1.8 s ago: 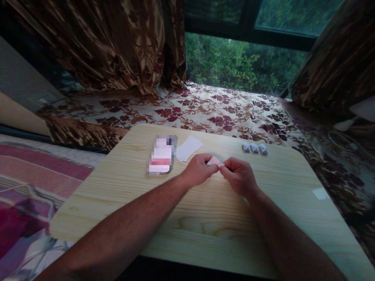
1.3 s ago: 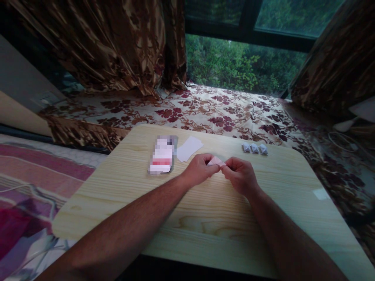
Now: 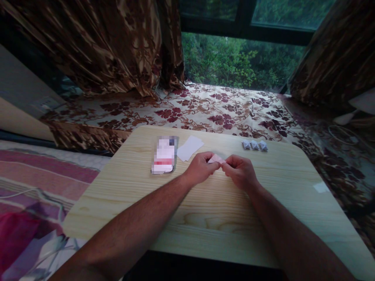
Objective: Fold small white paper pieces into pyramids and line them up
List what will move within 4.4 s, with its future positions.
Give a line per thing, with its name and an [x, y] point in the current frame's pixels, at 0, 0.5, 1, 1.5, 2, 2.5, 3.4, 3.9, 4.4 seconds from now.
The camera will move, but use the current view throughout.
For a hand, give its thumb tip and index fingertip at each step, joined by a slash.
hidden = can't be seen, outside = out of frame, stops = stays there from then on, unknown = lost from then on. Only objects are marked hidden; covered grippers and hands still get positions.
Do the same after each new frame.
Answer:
left hand: [220, 165]/[220, 165] [221, 165]/[220, 166] [223, 165]/[220, 164] [220, 162]/[219, 156] [221, 168]/[224, 156] [220, 162]/[219, 151] [221, 165]/[220, 158] [220, 165]/[222, 159] [220, 161]/[218, 156]
right hand: [223, 165]/[225, 169] [223, 165]/[226, 171] [224, 163]/[226, 168] [222, 161]/[224, 166] [227, 157]/[228, 153] [224, 163]/[224, 159] stops

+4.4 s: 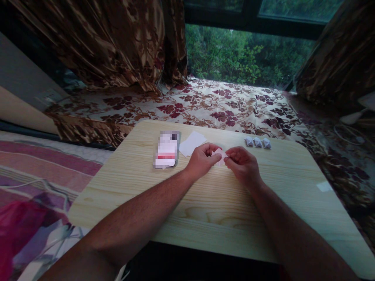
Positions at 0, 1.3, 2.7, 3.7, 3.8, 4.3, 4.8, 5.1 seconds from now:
small folded white paper: [221, 157] [219, 154] [220, 156] [218, 172] stops
left hand: [223, 156]/[221, 152] [224, 159]/[221, 153] [225, 156]/[224, 158] [218, 171]/[220, 173] stops
right hand: [225, 159]/[227, 155] [225, 160]/[225, 156] [228, 158]/[225, 160] [226, 170]/[224, 172] [225, 170]/[224, 173] [225, 171]/[224, 172] stops

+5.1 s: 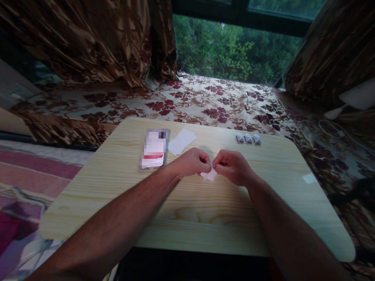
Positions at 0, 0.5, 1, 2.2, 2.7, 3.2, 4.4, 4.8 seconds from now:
left hand: [209, 170]/[209, 171] [208, 171]/[210, 174] [209, 170]/[210, 173] [210, 170]/[211, 173] [214, 170]/[213, 172] [215, 167]/[214, 168] stops
right hand: [216, 169]/[215, 167] [215, 169]/[215, 169] [215, 170]/[215, 168] [216, 168]/[216, 168] [216, 166]/[217, 165] [217, 164]/[218, 159] stops

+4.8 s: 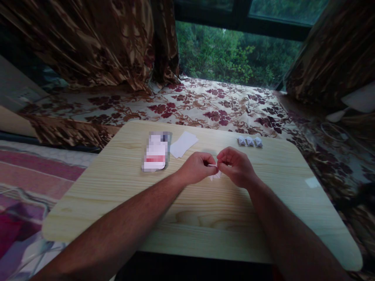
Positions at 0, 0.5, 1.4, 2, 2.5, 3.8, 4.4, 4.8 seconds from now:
small folded white paper: [214, 171] [215, 172] [214, 166] [214, 168] [214, 160] [210, 155] stops
left hand: [218, 170]/[215, 170] [218, 169]/[214, 170] [219, 164]/[214, 165] [217, 162]/[214, 166] [219, 167]/[216, 164] [217, 158]/[215, 159] [215, 159]/[213, 161] [215, 161]/[215, 164]
right hand: [219, 166]/[219, 160] [218, 165]/[220, 160] [217, 164]/[219, 160] [217, 165]/[218, 162] [220, 160]/[220, 156] [221, 158]/[217, 155] [220, 159]/[218, 159] [219, 160]/[218, 161]

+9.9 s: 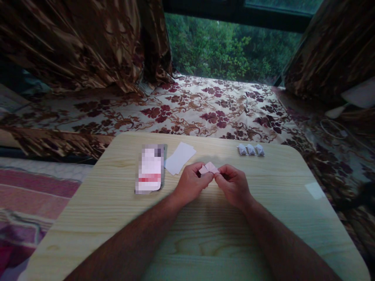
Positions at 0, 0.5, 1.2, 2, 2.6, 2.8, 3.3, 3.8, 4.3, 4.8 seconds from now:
left hand: [213, 175]/[209, 178] [212, 171]/[207, 177] [213, 176]/[211, 172] [213, 173]/[212, 164] [216, 173]/[212, 163] [215, 173]/[211, 164] [215, 173]/[212, 163] [211, 172]/[210, 166] [207, 168]/[203, 161] [212, 176]/[216, 168]
right hand: [215, 175]/[217, 180] [213, 172]/[215, 178] [216, 173]/[218, 180] [215, 174]/[217, 180] [217, 173]/[220, 179] [217, 174]/[218, 180] [216, 175]/[220, 181] [219, 176]/[221, 180] [216, 170]/[215, 166] [216, 171]/[215, 167]

